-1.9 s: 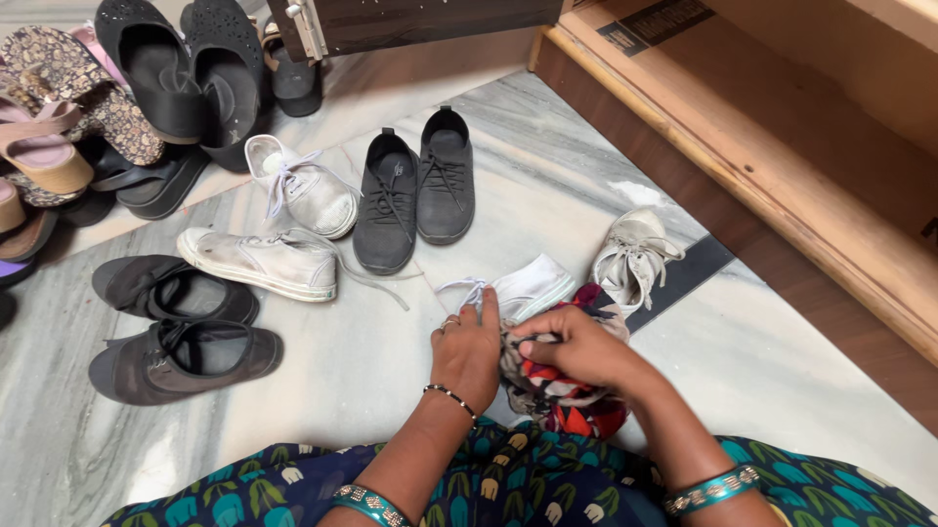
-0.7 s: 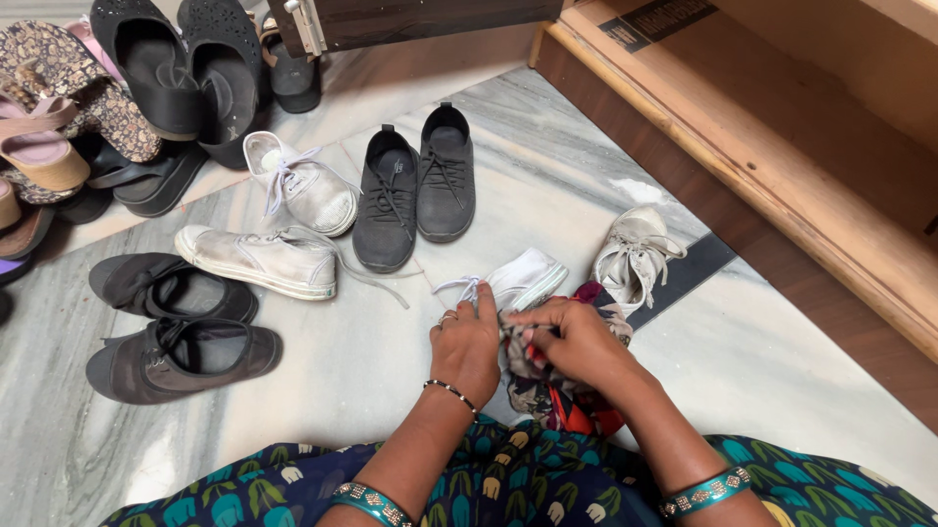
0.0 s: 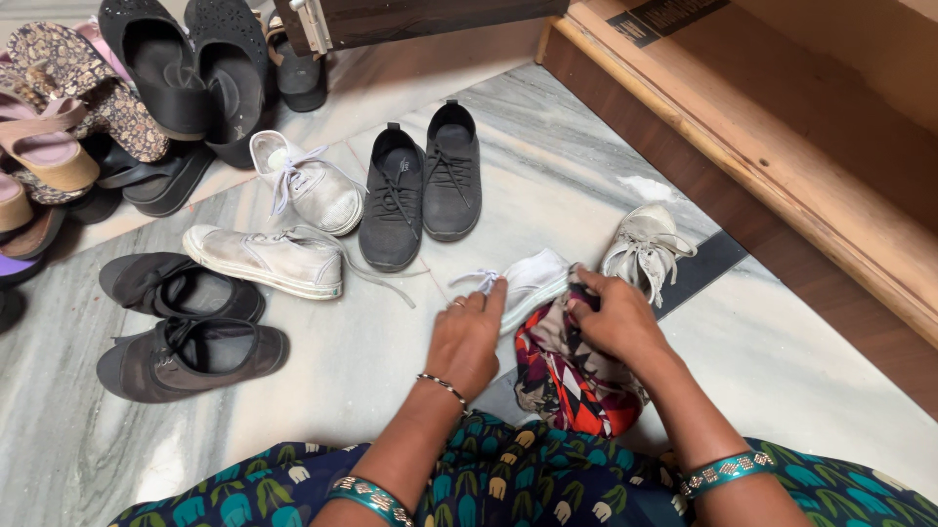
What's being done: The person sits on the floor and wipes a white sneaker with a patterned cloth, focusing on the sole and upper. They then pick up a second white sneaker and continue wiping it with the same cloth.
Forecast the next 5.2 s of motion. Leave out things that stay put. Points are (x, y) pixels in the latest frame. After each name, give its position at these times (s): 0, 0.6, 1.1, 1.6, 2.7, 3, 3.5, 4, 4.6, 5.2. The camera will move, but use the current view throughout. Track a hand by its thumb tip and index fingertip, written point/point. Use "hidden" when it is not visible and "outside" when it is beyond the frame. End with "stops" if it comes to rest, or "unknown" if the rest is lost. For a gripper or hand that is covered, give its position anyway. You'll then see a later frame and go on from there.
white sneaker with lavender laces: (517, 290) (508, 285) (496, 274) (513, 288) (502, 292) (508, 299) (512, 299) (507, 298) stops
red patterned cloth: (569, 369) (575, 365) (562, 365) (568, 366) (565, 382) (566, 390) (567, 376) (566, 387) (561, 374) (563, 373)
left hand: (476, 344)/(497, 280) (502, 335)/(489, 251) (532, 307)/(498, 252) (549, 331)/(533, 273) (530, 337)/(528, 277) (534, 346)/(540, 288) (535, 347)/(534, 287) (533, 345)/(538, 289) (520, 336)/(518, 279) (510, 323)/(521, 284)
right hand: (578, 307)/(580, 272) (562, 293)/(556, 266) (551, 302)/(537, 267) (557, 280)/(556, 281) (538, 312)/(524, 303) (543, 317)/(531, 313) (564, 312)/(553, 309) (546, 315)/(532, 307) (553, 308)/(547, 306) (547, 318)/(531, 312)

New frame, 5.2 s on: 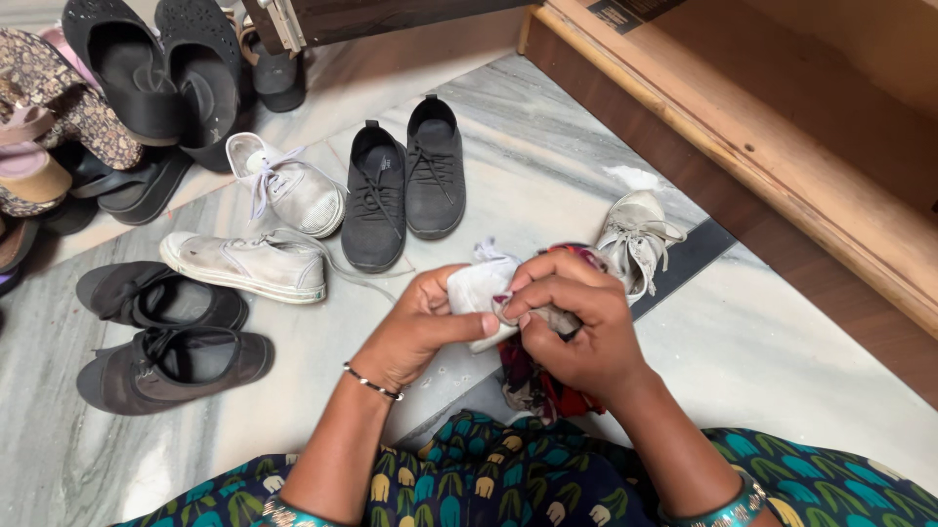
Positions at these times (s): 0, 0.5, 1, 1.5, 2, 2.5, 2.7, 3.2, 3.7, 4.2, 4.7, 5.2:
white sneaker with lavender laces: (484, 294) (480, 308) (460, 303) (476, 294) (472, 289) (478, 289) (480, 289) (469, 284) (479, 290) (470, 288) (477, 288) (483, 289)
red patterned cloth: (547, 372) (548, 355) (546, 365) (541, 358) (539, 366) (534, 357) (538, 360) (531, 370) (538, 360) (535, 371) (540, 363) (537, 363)
left hand: (493, 322)/(505, 281) (460, 349)/(475, 307) (452, 340)/(467, 298) (465, 299)/(457, 288) (463, 281)/(448, 284) (467, 275)/(452, 284) (468, 277)/(452, 285) (453, 276)/(439, 288) (469, 276)/(453, 286) (459, 274)/(443, 284) (467, 273)/(449, 284) (474, 274)/(457, 285)
right hand: (530, 316)/(513, 310) (529, 287)/(522, 279) (488, 313)/(479, 296) (529, 277)/(526, 268) (495, 307)/(491, 291) (528, 282)/(521, 269) (530, 281)/(524, 269) (484, 326)/(465, 322) (533, 281)/(528, 273) (489, 314)/(475, 312) (515, 286)/(505, 281) (523, 303)/(524, 288)

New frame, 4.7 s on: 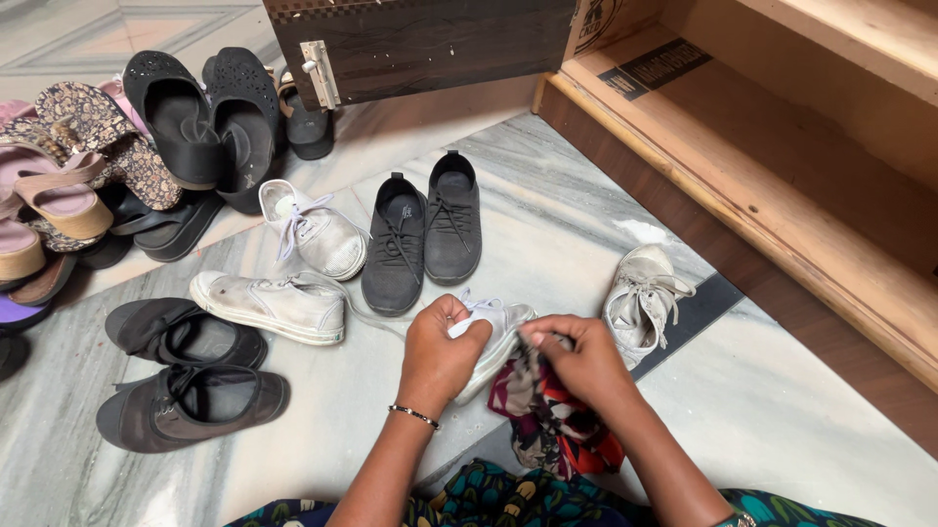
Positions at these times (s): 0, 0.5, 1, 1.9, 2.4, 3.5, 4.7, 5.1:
white sneaker with lavender laces: (494, 337) (499, 338) (491, 334) (507, 342) (495, 339) (502, 341) (509, 350) (493, 344)
red patterned cloth: (553, 413) (548, 412) (547, 409) (553, 410) (552, 416) (570, 373) (560, 411) (547, 427)
left hand: (485, 322)/(467, 332) (491, 323)/(475, 333) (475, 318)/(463, 330) (499, 335)/(480, 341) (491, 330)/(469, 339) (491, 331)/(472, 340) (507, 339)/(485, 347) (489, 332)/(471, 344)
right hand: (529, 335)/(520, 330) (535, 351)/(536, 336) (522, 345)/(530, 327) (548, 327)/(549, 322) (514, 357)/(513, 357) (638, 287)/(647, 256) (545, 336)/(542, 315) (502, 380)/(509, 360)

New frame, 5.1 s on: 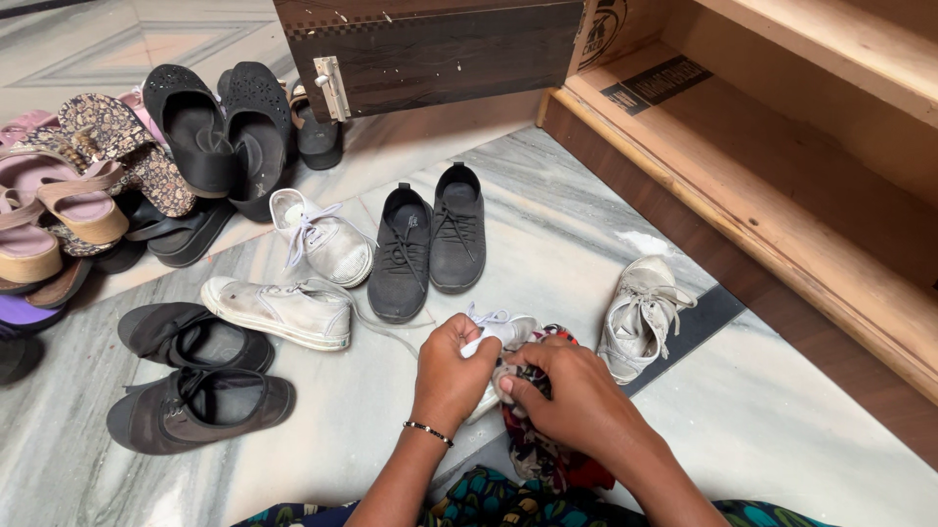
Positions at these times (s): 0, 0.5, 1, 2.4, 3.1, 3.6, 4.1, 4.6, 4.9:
white sneaker with lavender laces: (497, 351) (499, 354) (496, 350) (454, 348) (456, 348) (451, 348) (458, 345) (466, 334) (453, 356)
red patterned cloth: (550, 433) (551, 421) (553, 410) (535, 415) (538, 410) (532, 415) (544, 408) (550, 407) (545, 416)
left hand: (492, 339)/(475, 351) (494, 333)/(476, 339) (500, 342)/(473, 338) (470, 390)/(468, 309) (476, 404)/(468, 315) (480, 404)/(468, 315) (483, 403)/(469, 315) (452, 355)/(461, 289) (495, 393)/(487, 322)
right hand: (505, 387)/(512, 367) (522, 337)/(524, 321) (539, 308)/(542, 304) (513, 335)/(495, 313) (528, 335)/(510, 311) (519, 344)/(505, 320) (527, 343)/(526, 306) (541, 334)/(536, 320) (536, 359)/(516, 324)

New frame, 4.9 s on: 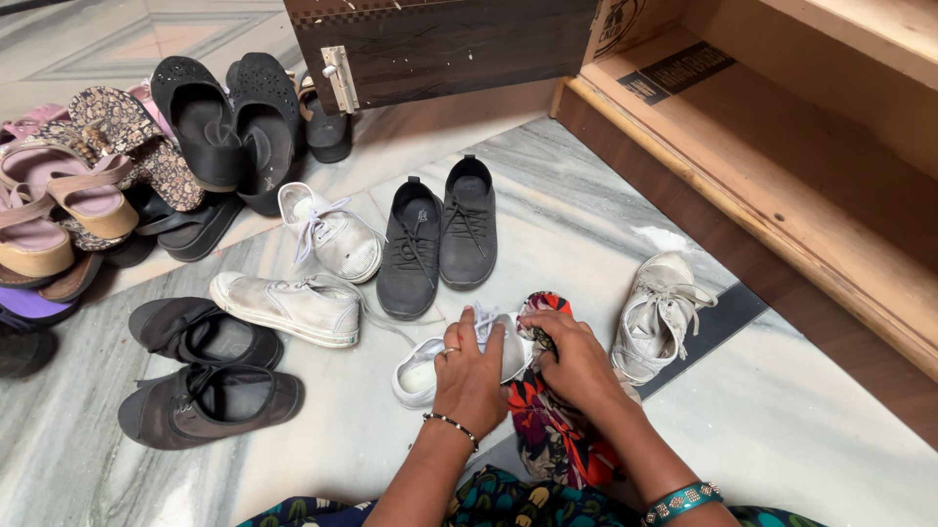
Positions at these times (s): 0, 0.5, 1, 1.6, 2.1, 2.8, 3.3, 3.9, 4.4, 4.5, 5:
white sneaker with lavender laces: (463, 356) (472, 356) (486, 351) (485, 363) (496, 360) (494, 361) (483, 380) (491, 378) (488, 378) (493, 373) (488, 380)
red patterned cloth: (557, 419) (551, 424) (549, 439) (557, 409) (556, 422) (558, 424) (566, 434) (570, 440) (571, 444) (572, 439) (567, 449)
left hand: (506, 394)/(498, 321) (482, 350)/(429, 342) (467, 337)/(446, 325) (485, 361)/(490, 325) (490, 367)/(492, 325) (495, 343)/(488, 320) (526, 381)/(481, 317) (526, 395)/(489, 322) (522, 393)/(483, 321) (528, 397)/(486, 321) (521, 392)/(478, 321)
right hand: (548, 360)/(528, 324) (534, 359)/(521, 322) (530, 408)/(504, 377) (530, 400)/(499, 337) (566, 358)/(532, 298) (533, 345)/(520, 333) (539, 356)/(509, 333) (565, 354)/(533, 324) (556, 357)/(519, 329) (578, 358)/(541, 309) (547, 362)/(514, 336)

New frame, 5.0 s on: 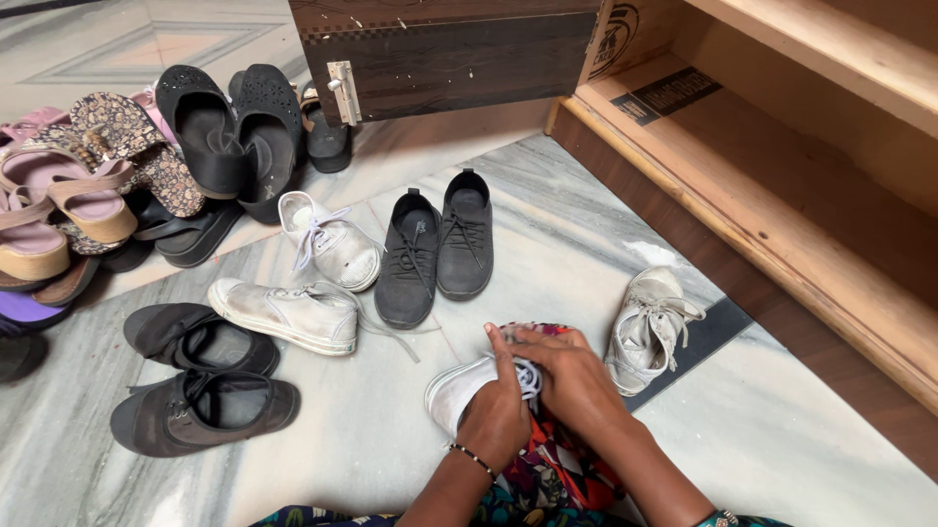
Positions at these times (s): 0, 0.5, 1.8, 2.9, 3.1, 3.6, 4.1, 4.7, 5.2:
white sneaker with lavender laces: (484, 388) (477, 387) (482, 368) (481, 365) (477, 368) (490, 361) (484, 364) (488, 361) (481, 367)
red patterned cloth: (561, 457) (548, 460) (540, 440) (540, 444) (536, 446) (546, 450) (543, 447) (547, 451) (540, 447)
left hand: (517, 401)/(475, 329) (513, 394)/(482, 322) (488, 371)/(496, 363) (514, 401)/(501, 353) (509, 400)/(495, 352) (506, 403)/(500, 354) (518, 400)/(506, 356) (506, 403)/(505, 363) (510, 402)/(504, 365)
right hand: (542, 370)/(511, 345) (552, 387)/(509, 340) (533, 358)/(513, 334) (522, 338)/(509, 317) (518, 338)/(502, 322) (537, 382)/(521, 374) (522, 327)/(512, 318) (550, 394)/(520, 379) (516, 342)/(510, 330)

